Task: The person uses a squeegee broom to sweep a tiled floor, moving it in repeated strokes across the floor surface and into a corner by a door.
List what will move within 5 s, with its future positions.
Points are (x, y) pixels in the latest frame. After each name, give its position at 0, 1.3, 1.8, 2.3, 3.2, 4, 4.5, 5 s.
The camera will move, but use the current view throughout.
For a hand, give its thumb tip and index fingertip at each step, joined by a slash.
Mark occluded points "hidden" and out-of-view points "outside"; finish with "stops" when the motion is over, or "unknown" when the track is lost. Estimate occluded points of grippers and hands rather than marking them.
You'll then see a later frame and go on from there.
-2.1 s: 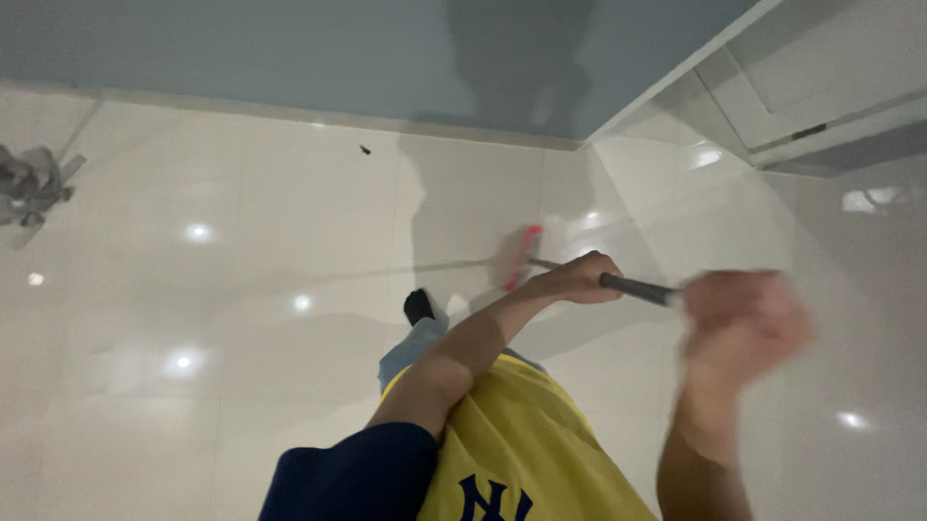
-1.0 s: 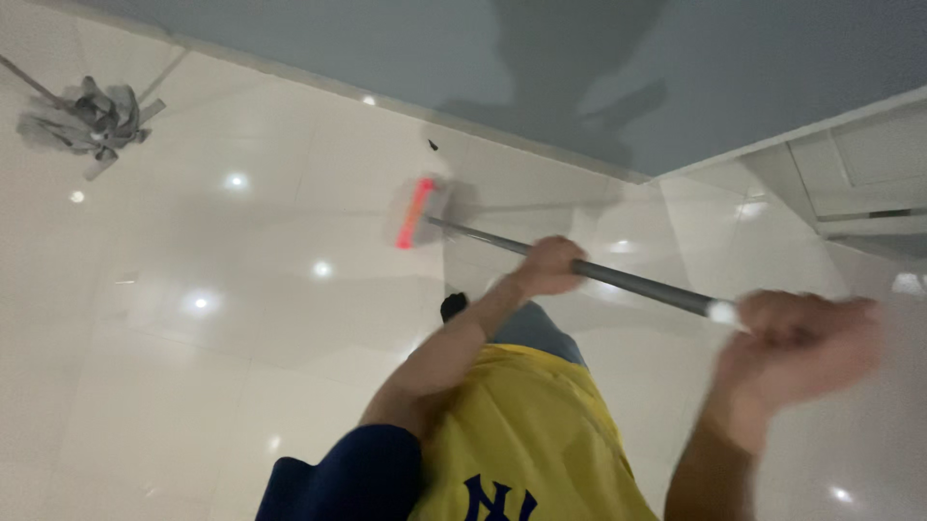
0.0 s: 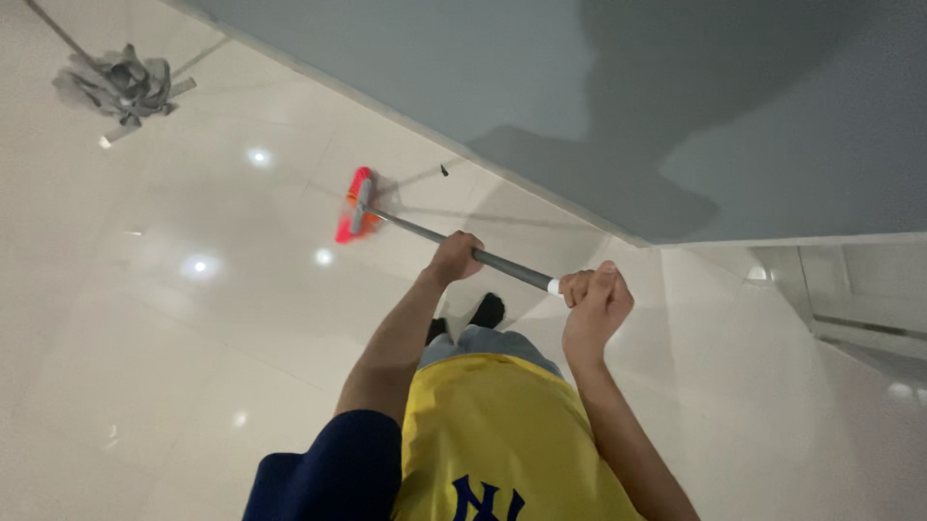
broom with gray handle and pink-orange head: (487, 258) (399, 217) (448, 181) (399, 140) (282, 116) (273, 102) (325, 33) (229, 56)
left hand: (482, 258)/(479, 262) (414, 227)/(410, 218) (479, 203)/(468, 209) (454, 169)/(445, 172) (327, 141)/(323, 141) (311, 133)/(312, 130) (365, 75)/(364, 77) (309, 104)/(306, 112)
right hand: (622, 267)/(590, 298) (473, 184)/(468, 220) (521, 112)/(514, 170) (362, 54)/(396, 121) (317, 15)/(324, 56) outside/(296, 40) outside outside

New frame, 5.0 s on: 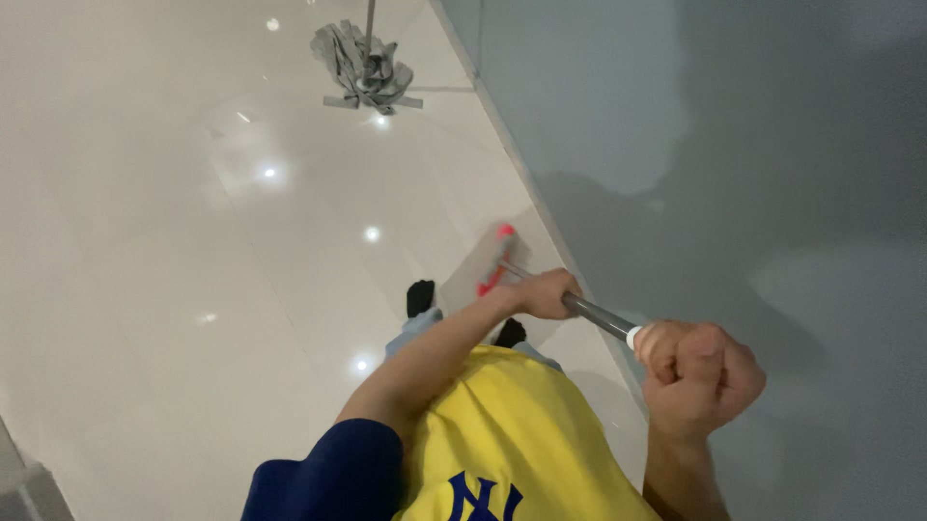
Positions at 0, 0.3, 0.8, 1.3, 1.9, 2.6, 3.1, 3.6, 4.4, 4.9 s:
broom with gray handle and pink-orange head: (579, 305) (463, 248) (502, 278) (531, 347) (452, 314) (488, 482) (350, 338) (359, 391) (290, 349) (299, 410)
left hand: (571, 312)/(561, 310) (460, 252)/(460, 249) (496, 288)/(488, 285) (535, 356)/(529, 349) (448, 303)/(452, 293) (504, 476)/(498, 463) (367, 327)/(364, 322) (385, 382)/(378, 377) (317, 346)/(317, 340) (334, 393)/(332, 387)
right hand: (696, 328)/(679, 373) (533, 267)/(529, 294) (641, 342)/(620, 376) (572, 392)/(557, 440) (532, 378)/(523, 409) outside (373, 404)/(359, 432) outside (298, 445)/(292, 438) outside

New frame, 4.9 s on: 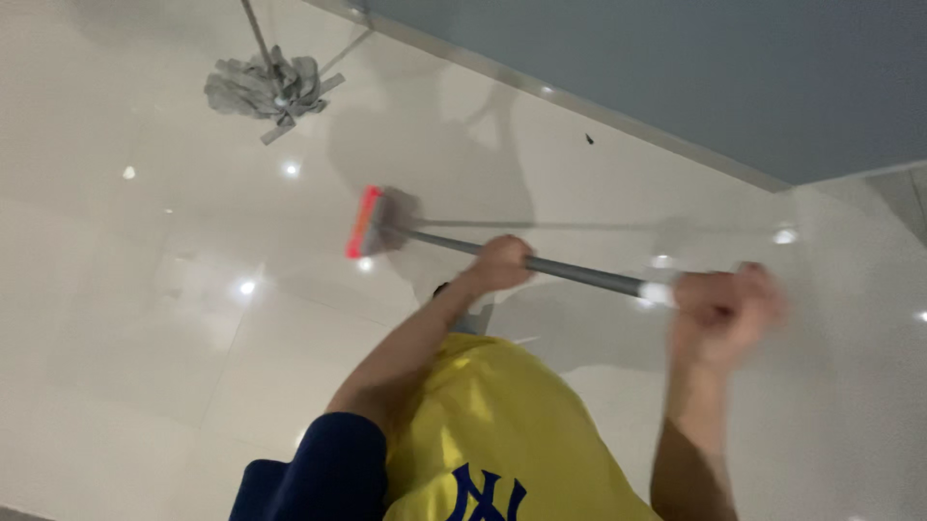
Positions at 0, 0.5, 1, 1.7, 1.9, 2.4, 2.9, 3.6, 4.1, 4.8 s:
broom with gray handle and pink-orange head: (540, 265) (616, 335) (490, 327) (646, 445) (610, 435) (401, 361) (508, 480) (405, 456) (372, 426) outside
left hand: (527, 271)/(520, 272) (610, 334)/(596, 327) (476, 315)/(473, 317) (633, 417)/(623, 414) (604, 411)/(593, 408) (403, 339)/(401, 339) (523, 443)/(514, 438) (418, 425)/(423, 420) (383, 391)/(378, 390) outside
right hand: (739, 283)/(725, 316) (654, 377)/(645, 385) (588, 366)/(585, 390) outside outside (481, 410)/(477, 432) outside outside (451, 501)/outside outside

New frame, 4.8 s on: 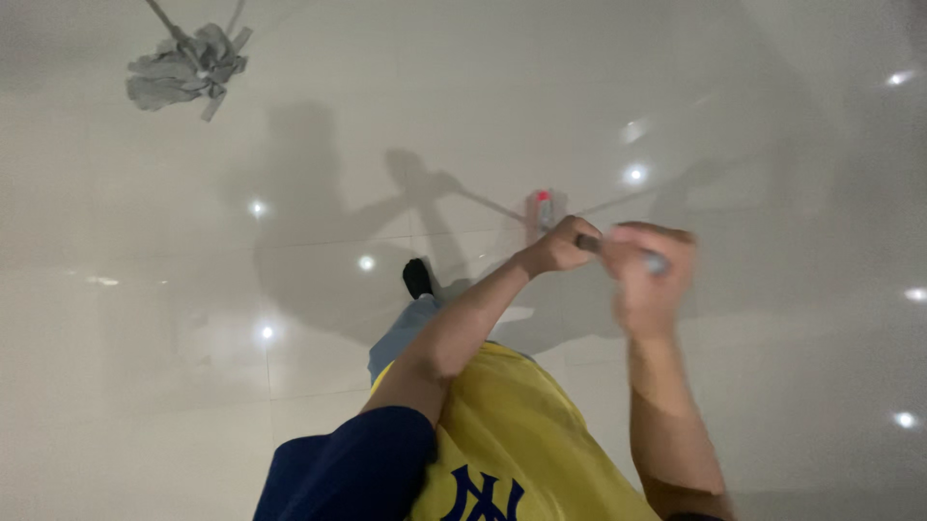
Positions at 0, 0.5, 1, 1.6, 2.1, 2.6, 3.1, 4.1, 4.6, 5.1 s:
broom with gray handle and pink-orange head: (588, 243) (506, 252) (478, 259) (565, 311) (385, 318) (491, 353) (470, 384) (531, 419) (528, 422) (423, 412)
left hand: (599, 253)/(592, 251) (500, 257)/(498, 261) (470, 259)/(469, 258) (577, 311)/(564, 309) (389, 309)/(388, 315) (509, 341)/(500, 343) (491, 370)/(491, 361) (539, 388)/(527, 389) (525, 391)/(512, 391) (420, 386)/(417, 388)
right hand: (635, 242)/(623, 240) (604, 250)/(598, 282) (605, 255)/(592, 282) (588, 334)/(602, 370) (449, 325)/(440, 354) (558, 393)/(548, 423) (451, 462)/(462, 480) (586, 498)/outside (601, 514)/outside (529, 441)/(514, 464)

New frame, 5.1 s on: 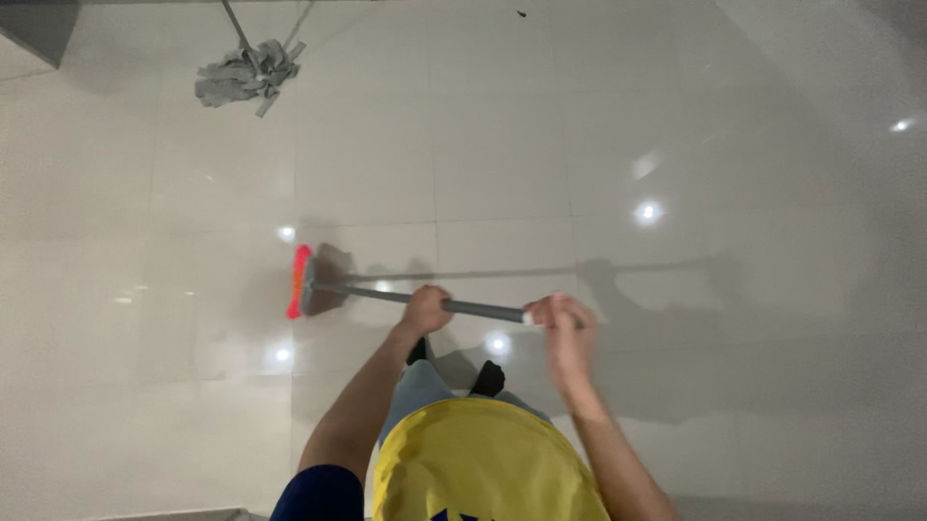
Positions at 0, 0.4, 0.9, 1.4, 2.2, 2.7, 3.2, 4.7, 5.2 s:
broom with gray handle and pink-orange head: (456, 307) (624, 343) (574, 360) (449, 355) (479, 456) (389, 440) (491, 473) (517, 505) outside
left hand: (450, 308)/(447, 311) (631, 350)/(617, 350) (566, 359)/(557, 360) (451, 350)/(445, 348) (500, 437)/(486, 431) (399, 417)/(396, 422) (521, 449)/(507, 449) (540, 482)/(525, 475) (382, 518)/(372, 512)
right hand: (560, 294)/(546, 322) (690, 348)/(677, 377) (693, 376)/(676, 409) (553, 354)/(542, 384) outside (464, 492)/outside outside outside outside

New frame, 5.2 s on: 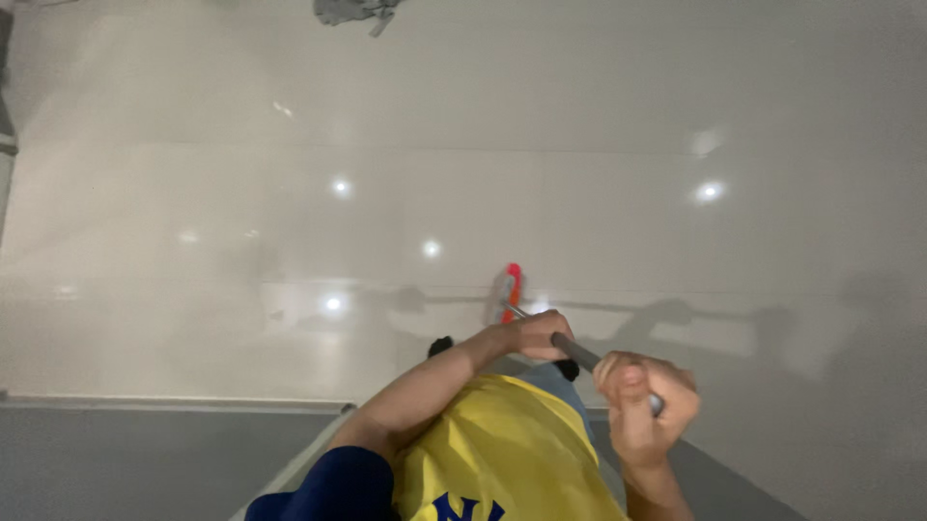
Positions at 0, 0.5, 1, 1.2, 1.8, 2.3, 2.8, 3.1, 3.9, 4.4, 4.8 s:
broom with gray handle and pink-orange head: (566, 346) (402, 268) (521, 264) (508, 265) (421, 211) (486, 194) (378, 147) (323, 137) (382, 64) (342, 73) (366, 42)
left hand: (563, 355)/(550, 352) (410, 274)/(407, 275) (536, 283)/(523, 283) (530, 285)/(524, 285) (424, 220)/(420, 220) (515, 230)/(500, 231) (410, 185)/(400, 185) (342, 163)/(339, 166) (434, 143)/(424, 145) (361, 115)/(362, 118) (382, 87)/(378, 92)
right hand: (633, 372)/(623, 404) (460, 284)/(459, 311) (550, 251)/(550, 288) (496, 260)/(507, 293) (477, 214)/(471, 241) (489, 124)/(495, 177) (386, 91)/(386, 136) (338, 108)/(333, 140) (289, 42)/(317, 79) (376, 0)/(368, 47) outside

